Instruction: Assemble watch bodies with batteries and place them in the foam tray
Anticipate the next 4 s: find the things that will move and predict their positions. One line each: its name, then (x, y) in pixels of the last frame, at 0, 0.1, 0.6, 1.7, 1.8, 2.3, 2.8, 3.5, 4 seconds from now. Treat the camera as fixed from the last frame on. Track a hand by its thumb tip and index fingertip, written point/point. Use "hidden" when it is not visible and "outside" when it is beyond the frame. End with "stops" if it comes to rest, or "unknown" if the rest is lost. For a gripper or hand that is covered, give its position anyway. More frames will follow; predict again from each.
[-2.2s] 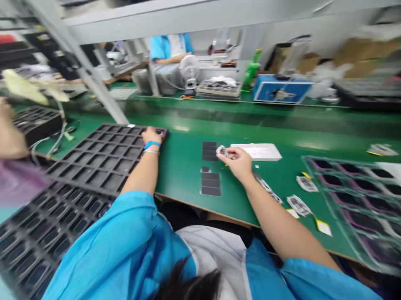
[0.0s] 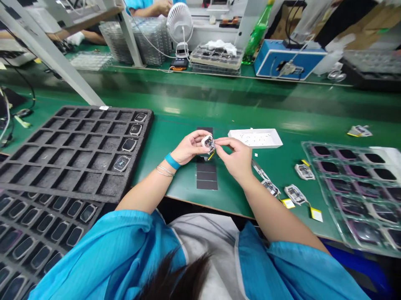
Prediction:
white watch body with battery: (208, 143) (208, 144) (202, 138) (194, 148) (195, 148) (197, 149) (201, 152) (205, 154) (205, 149)
left hand: (212, 151)/(210, 137) (213, 152)/(209, 137) (205, 141)/(202, 131) (199, 145)/(200, 144) (199, 145)/(200, 144) (201, 145)/(200, 143) (206, 148)/(205, 146) (208, 149)/(207, 146) (206, 146)/(210, 142)
right hand: (215, 145)/(213, 147) (216, 145)/(213, 148) (214, 144)/(214, 140) (204, 157)/(203, 159) (204, 156)/(203, 159) (210, 150)/(211, 153) (201, 150)/(210, 149) (208, 145)/(210, 141) (206, 147)/(202, 150)

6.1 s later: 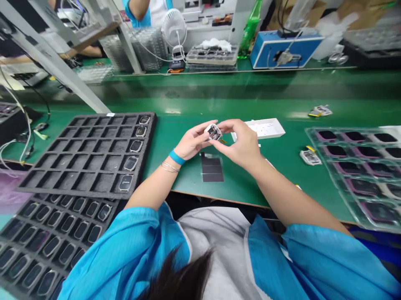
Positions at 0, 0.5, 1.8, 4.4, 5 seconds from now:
white watch body with battery: (214, 133) (243, 134) (293, 161) (310, 145) (213, 130)
white watch body with battery: (310, 157) (310, 157) (215, 136) (304, 152) (304, 152)
left hand: (213, 132)/(218, 122) (219, 141)/(216, 128) (213, 134)/(217, 129) unknown
right hand: (213, 139)/(216, 129) (234, 143)/(236, 132) (218, 145)/(213, 125) (296, 166)/(299, 155) (215, 140)/(217, 130)

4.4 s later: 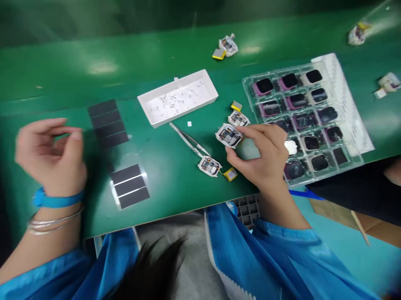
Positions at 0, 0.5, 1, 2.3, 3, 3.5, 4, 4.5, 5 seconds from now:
white watch body with battery: (229, 136) hidden outside (220, 146) (223, 153) (224, 157) stops
white watch body with battery: (228, 46) (228, 46) (228, 46) (228, 46) (193, 51) (94, 143) (108, 151) (90, 147) (80, 152)
right hand: (226, 146)/(229, 131) (80, 167)/(63, 148) (86, 158)/(90, 143) (229, 132)/(227, 129) (181, 48)/(186, 38) (73, 150)/(85, 136) (103, 143)/(104, 149) (93, 147)/(89, 147) (91, 161)/(91, 162)

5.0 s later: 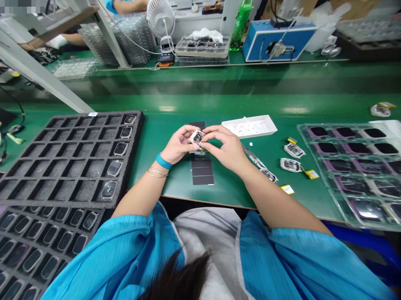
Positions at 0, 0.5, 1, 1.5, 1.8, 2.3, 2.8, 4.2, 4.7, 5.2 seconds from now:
white watch body with battery: (197, 137) (197, 138) (197, 140) (195, 137) (197, 139) (191, 133) (198, 142) (186, 143) (191, 146) (191, 147)
left hand: (201, 148)/(197, 131) (201, 149)/(197, 131) (195, 143)/(198, 131) (197, 143)/(196, 129) (202, 147)/(197, 131) (194, 137)/(192, 125) (201, 143)/(203, 134) (191, 138)/(191, 135) (198, 139)/(198, 137) (198, 141)/(200, 140)
right hand: (201, 143)/(201, 144) (201, 144)/(203, 145) (244, 124)/(241, 124) (202, 139)/(205, 136) (205, 140)/(205, 141) (195, 146)/(199, 144) (207, 140)/(207, 131) (194, 153)/(194, 155) (197, 143)/(204, 140) (195, 145)/(208, 135)

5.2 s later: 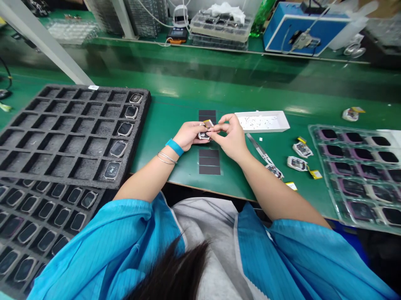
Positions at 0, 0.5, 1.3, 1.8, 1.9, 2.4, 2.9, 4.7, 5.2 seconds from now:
white watch body with battery: (204, 134) (203, 135) (207, 136) (205, 134) (204, 132) (204, 130) (198, 124) (100, 139) (100, 139)
left hand: (208, 130)/(210, 128) (208, 130)/(210, 128) (209, 133)/(215, 127) (207, 132)/(214, 126) (204, 130)/(211, 125) (215, 136)/(213, 127) (215, 133)/(212, 129) unknown
right hand: (206, 133)/(220, 124) (207, 133)/(221, 124) (214, 127)/(214, 126) (209, 132)/(206, 135) (208, 133)/(202, 136) (204, 136)/(201, 120) (200, 135)/(196, 120) (262, 165)/(272, 159) (260, 164)/(268, 157)

